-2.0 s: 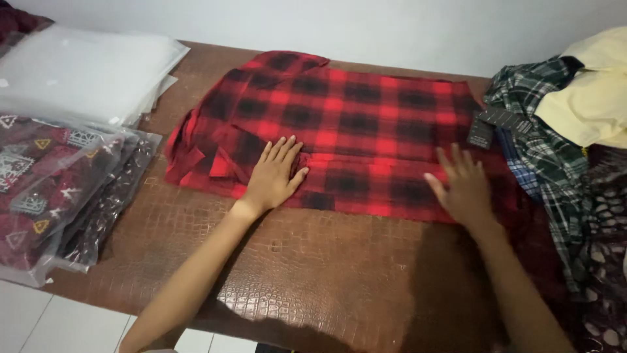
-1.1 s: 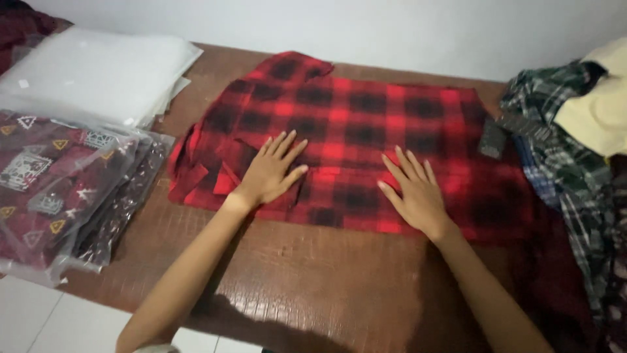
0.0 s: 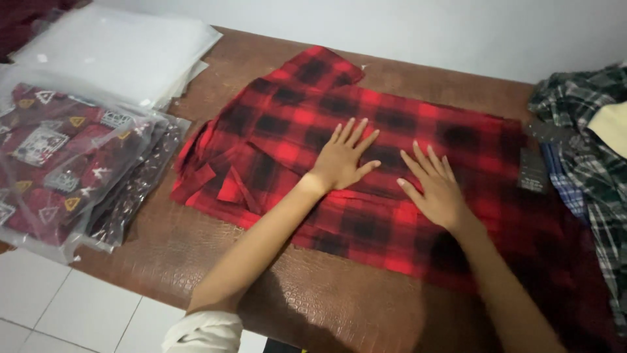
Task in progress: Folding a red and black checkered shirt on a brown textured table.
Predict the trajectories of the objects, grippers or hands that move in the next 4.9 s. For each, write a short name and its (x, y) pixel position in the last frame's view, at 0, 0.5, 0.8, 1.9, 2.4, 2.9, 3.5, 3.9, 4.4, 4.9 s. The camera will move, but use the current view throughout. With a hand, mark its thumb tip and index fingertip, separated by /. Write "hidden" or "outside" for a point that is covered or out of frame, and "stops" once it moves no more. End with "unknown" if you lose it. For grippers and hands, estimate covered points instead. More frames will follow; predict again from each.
red and black checkered shirt: (362, 172) (362, 172) (362, 172) (354, 170) (355, 169) (358, 187) (356, 189) (358, 193) (348, 197) (351, 199)
left hand: (379, 164)/(378, 131) (370, 164)/(370, 134) (372, 165)/(371, 135) (262, 82)/(255, 74) (264, 60)/(262, 51) (239, 113)/(230, 109) (227, 137)/(225, 127) (244, 135)/(239, 133) (186, 99)/(192, 107) (220, 115)/(220, 107)
right hand: (401, 183)/(403, 153) (481, 160)/(495, 136) (472, 148)/(485, 130) (484, 125)/(492, 111) (496, 114)/(501, 111) (501, 192)/(500, 173) (506, 195)/(500, 179) (460, 193)/(454, 179) (445, 194)/(446, 188) (326, 162)/(329, 156)

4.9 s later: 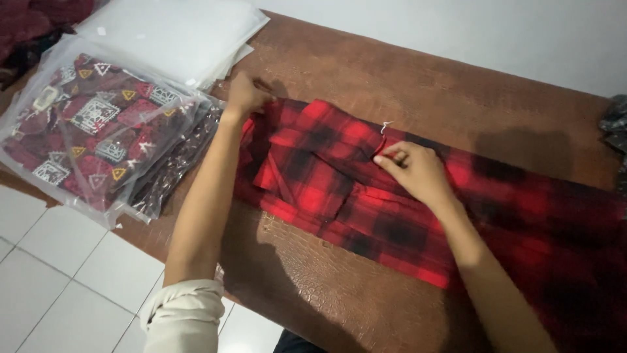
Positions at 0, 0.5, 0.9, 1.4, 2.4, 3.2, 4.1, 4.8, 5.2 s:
red and black checkered shirt: (404, 203) (400, 201) (403, 201) (407, 198) (409, 198) (412, 196) (406, 175) stops
left hand: (273, 99)/(274, 91) (326, 128)/(309, 116) (329, 139)/(305, 114) (313, 114)/(295, 112) (296, 131)/(292, 110) (398, 192)/(409, 172) (398, 174)/(406, 148) (409, 170)/(412, 161) (407, 159)/(408, 157)
right hand: (380, 161)/(384, 154) (366, 160)/(370, 157) (369, 165)/(373, 163) (366, 168)/(373, 161) (471, 201)/(468, 188) (511, 224)/(503, 199) (530, 219)/(551, 188) (476, 187)/(481, 171) (488, 184)/(490, 171)

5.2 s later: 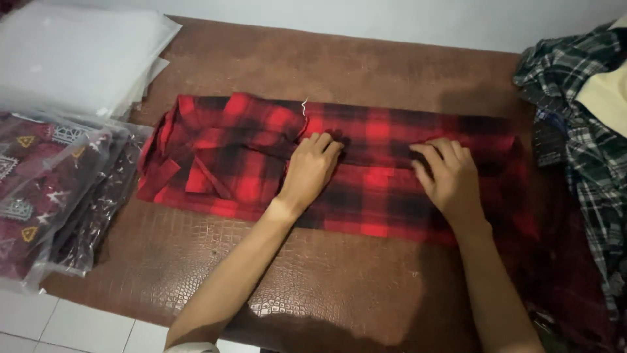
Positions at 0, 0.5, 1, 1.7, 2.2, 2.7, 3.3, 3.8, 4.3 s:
right hand: (415, 162)/(414, 149) (444, 153)/(433, 148) (432, 163)/(427, 158) (494, 156)/(481, 153) (514, 118)/(514, 111) (520, 113)/(525, 116) (534, 113)/(532, 114) (526, 112)/(533, 116) (533, 112)/(536, 124)

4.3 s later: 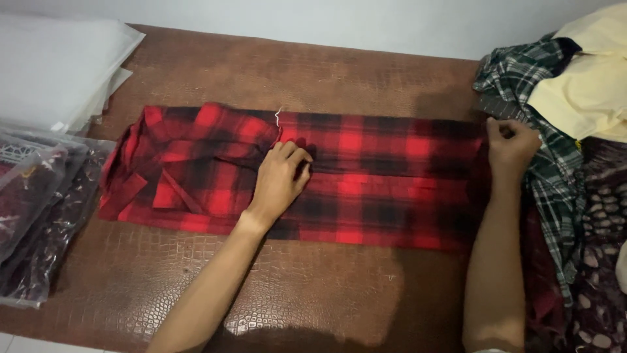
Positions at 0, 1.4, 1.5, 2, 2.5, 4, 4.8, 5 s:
red and black checkered shirt: (306, 176) (306, 178) (306, 177) (305, 182) (305, 182) (305, 182) (340, 185) (332, 185)
left hand: (308, 166)/(309, 161) (295, 163)/(303, 158) (293, 163)/(300, 157) (344, 198)/(339, 159) (341, 198)/(338, 163) (378, 171)/(367, 136) (246, 155)/(250, 149) (238, 158)/(237, 153)
right hand: (491, 117)/(495, 128) (465, 174)/(452, 154) (464, 177)/(449, 153) (354, 195)/(360, 161) (436, 184)/(463, 163) (429, 144)/(450, 123) (290, 163)/(287, 142) (286, 159)/(284, 153)

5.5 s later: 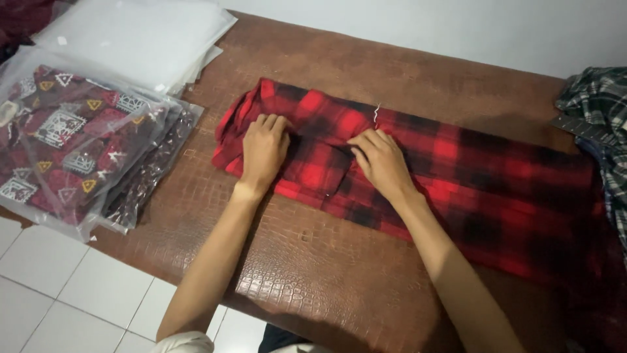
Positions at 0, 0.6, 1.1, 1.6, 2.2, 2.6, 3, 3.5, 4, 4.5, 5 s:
left hand: (286, 135)/(286, 132) (281, 140)/(284, 134) (281, 137)/(282, 133) (309, 102)/(293, 81) (309, 113)/(282, 85) (310, 113)/(282, 75) (404, 160)/(392, 126) (404, 159)/(394, 127) (404, 169)/(401, 169) (405, 167)/(401, 165) (392, 162)/(395, 153)
right hand: (353, 150)/(349, 144) (360, 153)/(353, 144) (360, 154)/(352, 146) (359, 156)/(352, 148) (468, 155)/(477, 130) (534, 165)/(560, 145) (408, 163)/(420, 135) (524, 174)/(529, 156) (530, 196)/(524, 183) (538, 203)/(536, 179) (567, 205)/(556, 182)

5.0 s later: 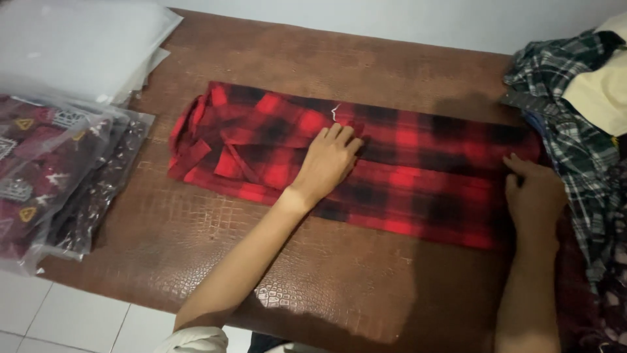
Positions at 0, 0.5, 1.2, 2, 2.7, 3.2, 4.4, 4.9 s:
left hand: (358, 153)/(359, 144) (350, 157)/(350, 146) (322, 141)/(316, 115) (346, 134)/(350, 109) (343, 134)/(348, 110) (326, 131)/(330, 109) (384, 160)/(383, 129) (389, 169)/(395, 150)
right hand: (516, 179)/(506, 159) (516, 180)/(504, 161) (411, 137)/(425, 116) (370, 140)/(374, 111) (497, 140)/(519, 122) (468, 135)/(495, 122) (511, 151)/(529, 132) (437, 171)/(448, 141)

